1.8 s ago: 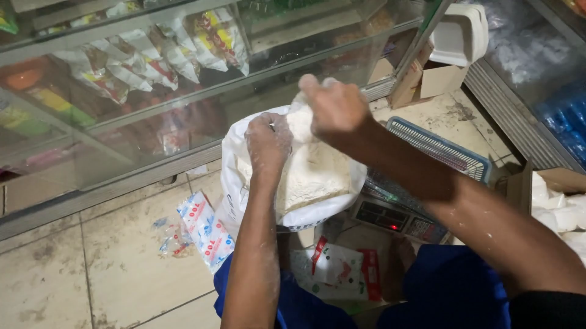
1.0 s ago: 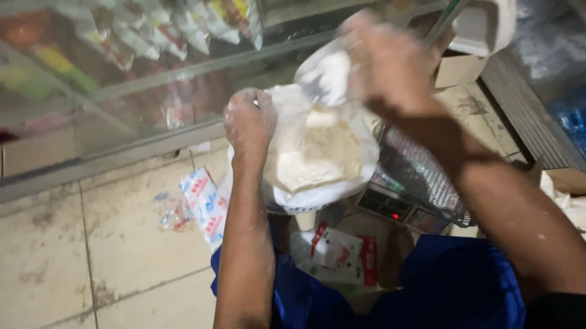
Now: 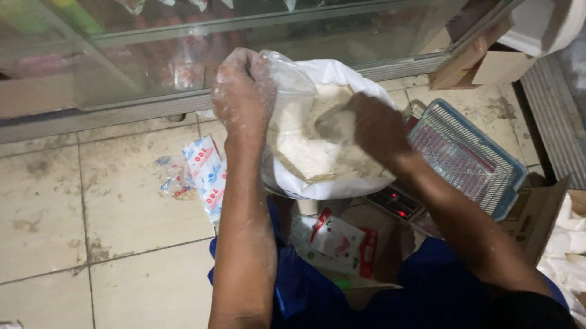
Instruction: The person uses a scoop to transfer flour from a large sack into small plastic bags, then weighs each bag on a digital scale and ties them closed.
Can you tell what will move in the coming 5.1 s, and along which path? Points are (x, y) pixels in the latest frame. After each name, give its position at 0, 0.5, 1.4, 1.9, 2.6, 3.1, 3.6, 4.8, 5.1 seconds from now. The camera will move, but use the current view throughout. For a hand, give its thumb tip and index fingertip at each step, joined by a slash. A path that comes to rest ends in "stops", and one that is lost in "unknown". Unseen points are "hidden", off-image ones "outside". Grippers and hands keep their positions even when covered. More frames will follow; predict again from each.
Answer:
metal flour scoop: (337, 124) (355, 113) (352, 133) (393, 63) (329, 67) (354, 129) (339, 144) (370, 61) (326, 65)
small clear plastic flour bag: (290, 95) (293, 98) (308, 96) (323, 97) (299, 106) (305, 93) (310, 87) (324, 100) (314, 108)
left hand: (258, 65)/(262, 74) (275, 64)/(270, 78) (293, 63)/(297, 67) (314, 60)/(315, 74) (284, 73)/(288, 63) (286, 65)/(289, 66) (290, 74)/(291, 66) (316, 57)/(307, 91) (299, 63)/(307, 67)
right hand: (365, 107)/(351, 113) (377, 91)/(377, 97) (358, 132)/(352, 122) (426, 55)/(422, 39) (380, 44)/(361, 44) (376, 121)/(368, 113) (354, 134)/(349, 133) (403, 58)/(398, 40) (348, 42)/(342, 46)

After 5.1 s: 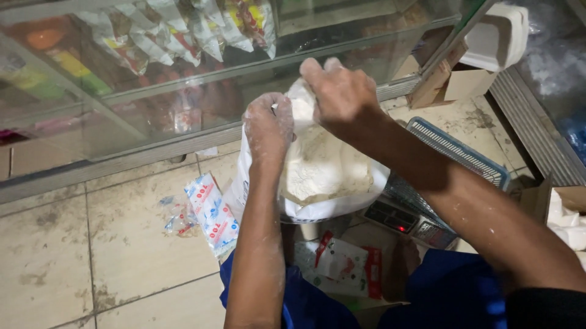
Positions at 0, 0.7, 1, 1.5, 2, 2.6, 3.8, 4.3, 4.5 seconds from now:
metal flour scoop: (303, 101) (349, 132) (356, 154) (334, 154) (339, 155) (319, 180) (342, 158) (343, 95) (316, 97)
small clear plastic flour bag: (299, 137) (291, 126) (291, 125) (299, 120) (293, 121) (296, 119) (298, 120) (304, 128) (300, 129)
left hand: (281, 101)/(288, 103) (265, 103)/(265, 118) (265, 103)/(269, 116) (272, 101)/(275, 116) (272, 100)/(273, 112) (271, 104)/(275, 116) (279, 98)/(281, 113) (287, 100)/(286, 119) (284, 101)/(283, 120)
right hand: (319, 80)/(315, 84) (362, 109)/(363, 118) (378, 150)/(362, 142) (355, 149)/(342, 141) (352, 126)/(340, 126) (338, 168)/(327, 163) (359, 150)/(350, 141) (375, 87)/(368, 72) (347, 83)/(330, 74)

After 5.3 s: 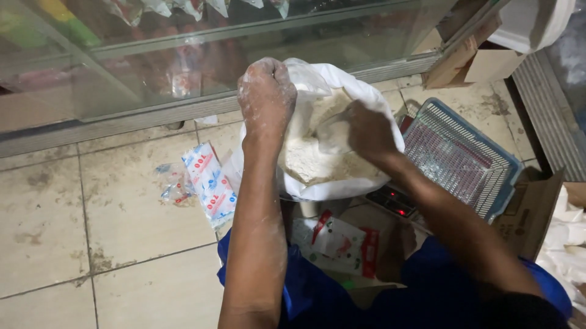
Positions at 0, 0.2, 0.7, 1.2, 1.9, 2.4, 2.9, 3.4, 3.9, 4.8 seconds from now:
metal flour scoop: (333, 133) (322, 144) (313, 154) (391, 95) (304, 74) (360, 112) (336, 140) (324, 155) (321, 153) (337, 64)
left hand: (277, 71)/(282, 87) (276, 73)/(283, 84) (278, 73)/(283, 87) (286, 72)/(291, 83) (280, 72)/(287, 82) (268, 76)/(270, 91) (276, 74)/(272, 91) (280, 72)/(275, 91) (280, 71)/(277, 90) (285, 72)/(288, 90)
right hand: (360, 120)/(340, 119) (339, 137)/(336, 125) (330, 137)/(328, 137) (413, 91)/(413, 78) (333, 49)/(319, 56) (370, 92)/(375, 94) (361, 128)/(348, 121) (341, 141)/(335, 134) (345, 141)/(339, 131) (376, 57)/(364, 38)

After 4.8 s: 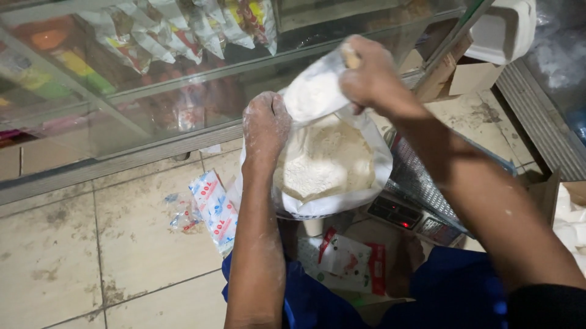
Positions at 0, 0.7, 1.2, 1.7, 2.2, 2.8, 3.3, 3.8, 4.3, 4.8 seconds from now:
metal flour scoop: (318, 89) (323, 79) (342, 153) (343, 145) stops
small clear plastic flour bag: (295, 131) (286, 131) (292, 128) (289, 113) (316, 82) (321, 83) (325, 94) (345, 71) (467, 115) (430, 161)
left hand: (275, 98)/(279, 114) (254, 110)/(262, 122) (266, 100)/(270, 108) (255, 82)/(260, 96) (278, 91)/(304, 106) (303, 101)/(300, 98) (300, 118)/(309, 118) (368, 126)/(306, 75) (389, 92)/(384, 91) (437, 155)/(423, 137)
right hand: (351, 80)/(339, 65) (351, 73)/(335, 53) (341, 138)/(343, 116) (304, 97)/(309, 101) (311, 21)/(339, 32) (329, 41)/(374, 60) (331, 47)/(373, 60) (351, 30)/(374, 50) (499, 96)/(495, 93) (445, 175)/(452, 175)

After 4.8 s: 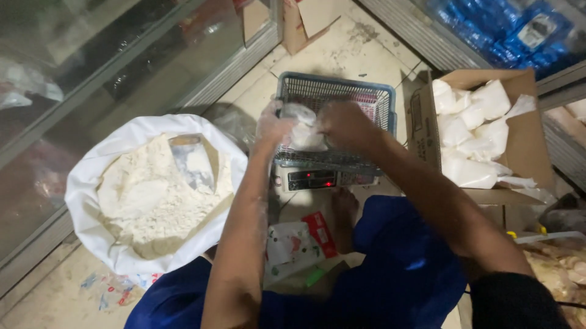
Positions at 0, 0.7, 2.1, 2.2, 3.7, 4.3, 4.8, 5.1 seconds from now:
small clear plastic flour bag: (303, 129) (308, 136) (320, 141) (318, 141) (321, 149) (322, 142) (299, 161) (298, 182)
left hand: (305, 122)/(288, 107) (296, 128)/(298, 129) (308, 128)/(290, 132) (306, 125)/(288, 129) (317, 133)/(299, 129) (315, 127)/(313, 123) (276, 131)/(277, 141) (300, 142)/(297, 126)
right hand: (323, 136)/(329, 133) (320, 134)/(323, 131) (321, 127)/(324, 115) (321, 125)/(324, 118) (322, 138)/(322, 132) (337, 129)/(336, 106) (324, 143)/(309, 128) (290, 231)/(275, 167)

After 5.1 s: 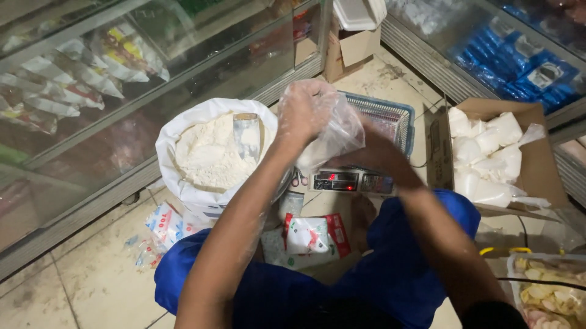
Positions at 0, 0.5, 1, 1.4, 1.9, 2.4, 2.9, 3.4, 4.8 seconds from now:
small clear plastic flour bag: (328, 133) (303, 142) (294, 160) (293, 164) (298, 165) (305, 159) (308, 132) (292, 190) (299, 155)
left hand: (333, 105)/(332, 96) (327, 168)/(311, 136) (305, 141)/(298, 142) (304, 133)/(289, 109) (308, 147)/(300, 143) (311, 155)/(305, 157) (316, 121)/(312, 123) (315, 142)/(317, 141) (302, 140)/(291, 130)
right hand: (319, 156)/(314, 113) (297, 136)/(309, 139) (260, 132)/(245, 111) (317, 167)/(303, 150) (311, 140)/(313, 143) (325, 122)/(319, 127) (357, 134)/(360, 136) (311, 148)/(301, 138) (309, 144)/(315, 126)

